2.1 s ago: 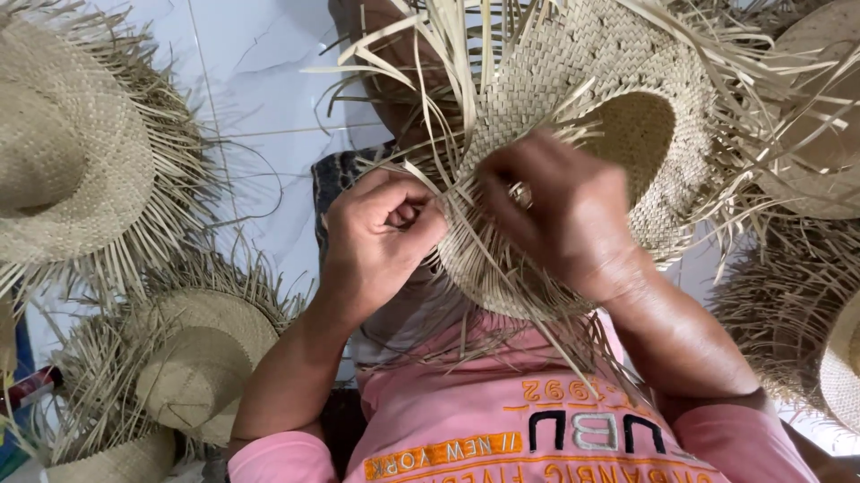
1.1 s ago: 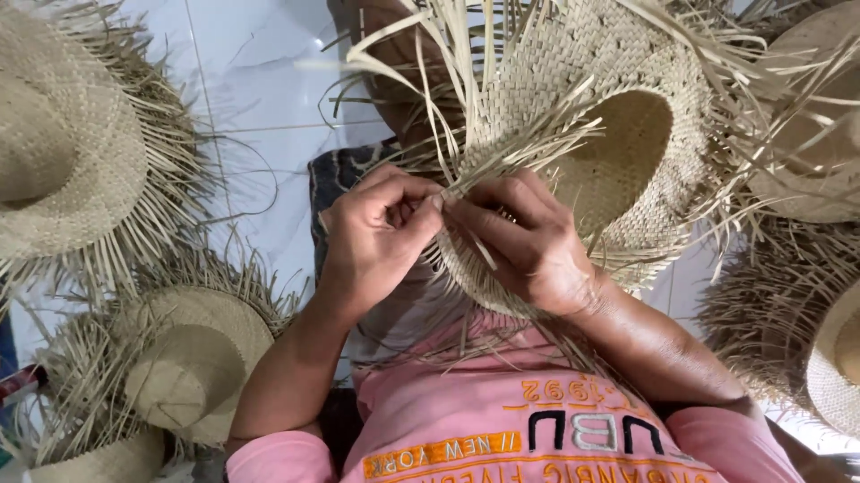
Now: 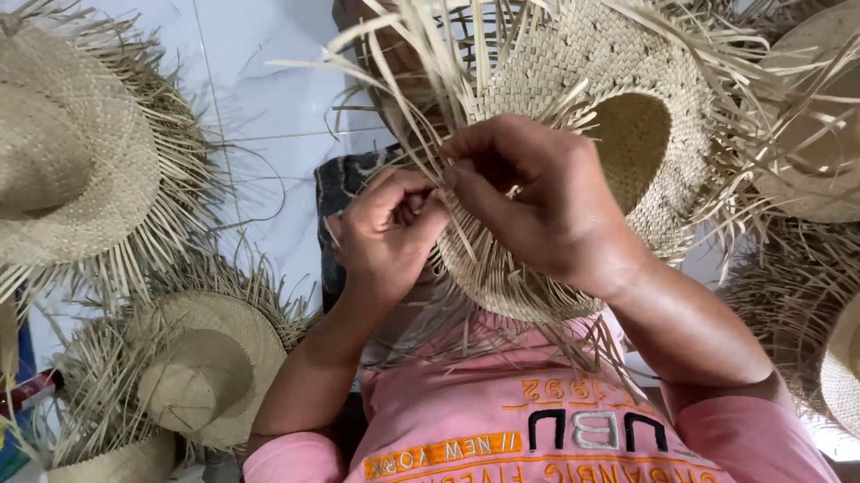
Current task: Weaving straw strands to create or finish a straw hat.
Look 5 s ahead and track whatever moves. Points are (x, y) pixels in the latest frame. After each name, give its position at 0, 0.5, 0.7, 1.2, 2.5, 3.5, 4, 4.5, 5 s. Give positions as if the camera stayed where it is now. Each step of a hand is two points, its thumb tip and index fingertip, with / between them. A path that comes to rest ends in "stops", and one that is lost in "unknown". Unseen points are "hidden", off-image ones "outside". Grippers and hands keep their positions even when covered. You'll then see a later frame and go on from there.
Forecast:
partly woven straw hat: (586, 138) (577, 142) (574, 142) (579, 143) (591, 137) (579, 146) (582, 143) (586, 155) (556, 147)
left hand: (437, 210)/(438, 194) (441, 200)/(439, 193) (441, 199)/(438, 200) (443, 204)/(441, 207) (451, 192)/(447, 174) (459, 168)/(457, 190) (465, 201)/(461, 206) (456, 187)/(450, 198) (445, 165)/(444, 171)
right hand: (455, 185)/(447, 162) (464, 237)/(451, 214) (505, 221)/(505, 230) (486, 218)/(472, 218) (477, 164)/(463, 152) (530, 275)/(529, 285) (480, 221)/(499, 231) (476, 210)/(473, 228) (519, 232)/(517, 246)

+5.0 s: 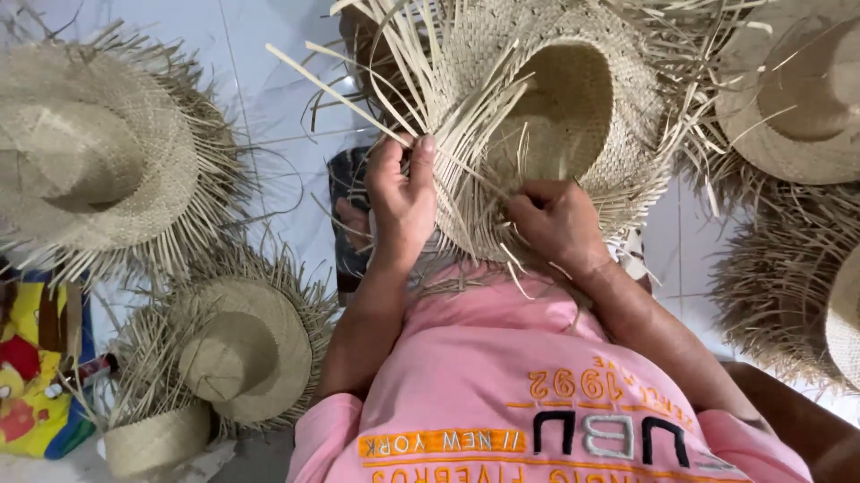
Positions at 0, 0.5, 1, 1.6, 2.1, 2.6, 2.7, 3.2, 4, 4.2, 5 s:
partly woven straw hat: (544, 114) (524, 103) (529, 101) (527, 102) (534, 98) (536, 93) (535, 93) (521, 118) (515, 104) stops
left hand: (429, 139)/(431, 147) (426, 121)/(417, 139) (436, 121)/(429, 144) (425, 121)/(424, 134) (432, 121)/(424, 146) (430, 122)/(429, 142) (429, 119)/(429, 139) (422, 157)/(415, 184) (413, 141)/(412, 154) (430, 147)/(419, 145) (428, 144)/(432, 129)
right hand: (515, 206)/(514, 221) (557, 219)/(551, 232) (431, 156)/(436, 178) (563, 213)/(556, 226) (438, 167)/(449, 180) (468, 178)/(477, 189) (481, 184)/(486, 192) (507, 206)/(510, 207) (496, 185)/(502, 174) (503, 148)/(519, 128) (437, 143)/(432, 130)

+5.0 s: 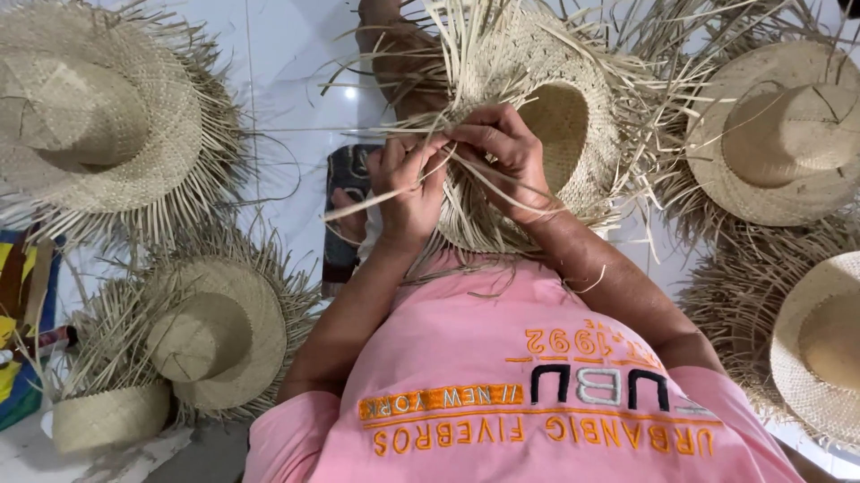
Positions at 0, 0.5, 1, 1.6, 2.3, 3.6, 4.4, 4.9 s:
left hand: (441, 151)/(449, 136) (439, 131)/(423, 146) (424, 144)/(419, 141) (395, 171)/(395, 168) (172, 351)/(162, 362) (345, 219)/(341, 219) (423, 156)/(417, 155) (389, 175)/(385, 180)
right hand: (455, 145)/(451, 135) (386, 260)/(391, 254) (430, 153)/(430, 134) (424, 156)/(422, 145) (433, 154)/(426, 137) (426, 161)/(427, 141) stops

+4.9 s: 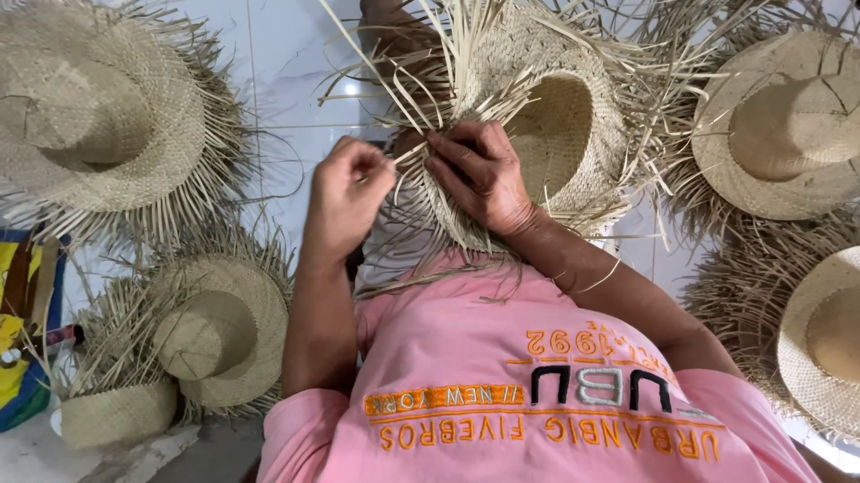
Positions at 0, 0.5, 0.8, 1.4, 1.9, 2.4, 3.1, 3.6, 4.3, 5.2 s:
left hand: (393, 172)/(389, 177) (262, 363)/(259, 369) (428, 141)/(408, 138) (420, 153)/(423, 164) (414, 158)/(418, 160) (419, 162)/(427, 157) (419, 159)/(420, 157) (416, 157)/(421, 155) (417, 159)/(424, 154) (426, 151)/(427, 148)
right hand: (430, 161)/(430, 139) (441, 160)/(440, 138) (494, 140)/(491, 131) (436, 172)/(429, 173) (427, 175)/(436, 174) (435, 169)/(444, 169) (463, 122)/(471, 123) (429, 147)/(426, 141) (438, 180)/(441, 170) (437, 144)/(436, 135)

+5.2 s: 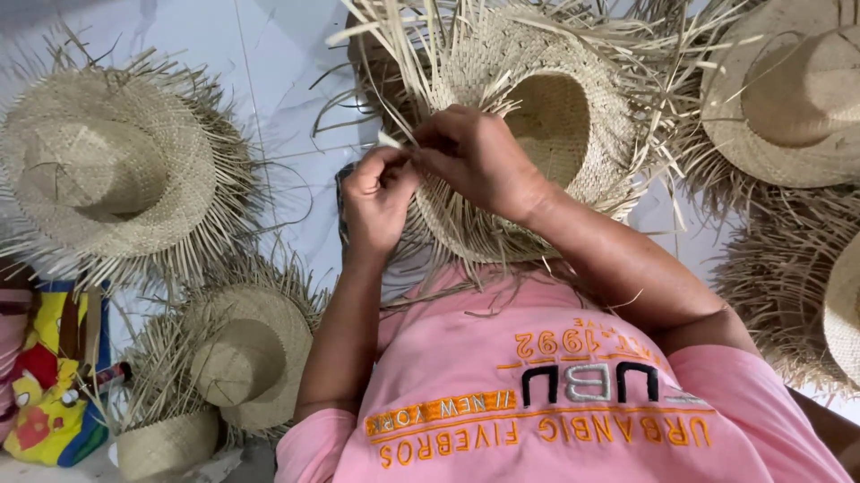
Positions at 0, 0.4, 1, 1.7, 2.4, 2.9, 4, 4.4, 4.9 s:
left hand: (415, 162)/(415, 160) (418, 161)/(420, 169) (420, 159)/(420, 174) (422, 160)/(422, 162) (429, 156)/(424, 168) (424, 152)/(423, 165) (424, 156)/(431, 150) (417, 156)/(401, 164) (418, 158)/(412, 154)
right hand: (422, 155)/(420, 146) (430, 189)/(430, 184) (438, 164)/(440, 176) (434, 155)/(432, 145) (449, 168)/(447, 191) (470, 188)/(473, 199) (438, 160)/(428, 151) (396, 229)/(385, 223) (423, 161)/(422, 148)

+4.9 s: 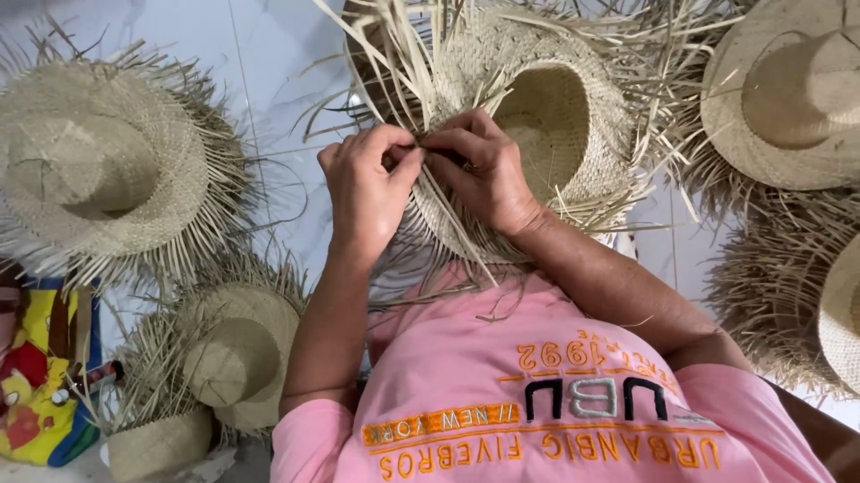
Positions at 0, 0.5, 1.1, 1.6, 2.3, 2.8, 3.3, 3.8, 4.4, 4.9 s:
left hand: (421, 155)/(415, 150) (419, 164)/(415, 163) (325, 219)/(312, 211) (416, 155)/(403, 159) (354, 226)/(351, 212) (407, 172)/(409, 159) (408, 168)/(417, 167) (407, 173)/(419, 164) (418, 171)/(420, 172) (413, 168)/(418, 165)
right hand: (426, 158)/(426, 144) (428, 160)/(426, 148) (431, 161)/(428, 147) (429, 158)/(427, 144) (430, 163)/(428, 150) (447, 159)/(443, 151) (434, 168)/(443, 172) (425, 174)/(435, 174) (441, 154)/(445, 154) (489, 101)/(501, 88)

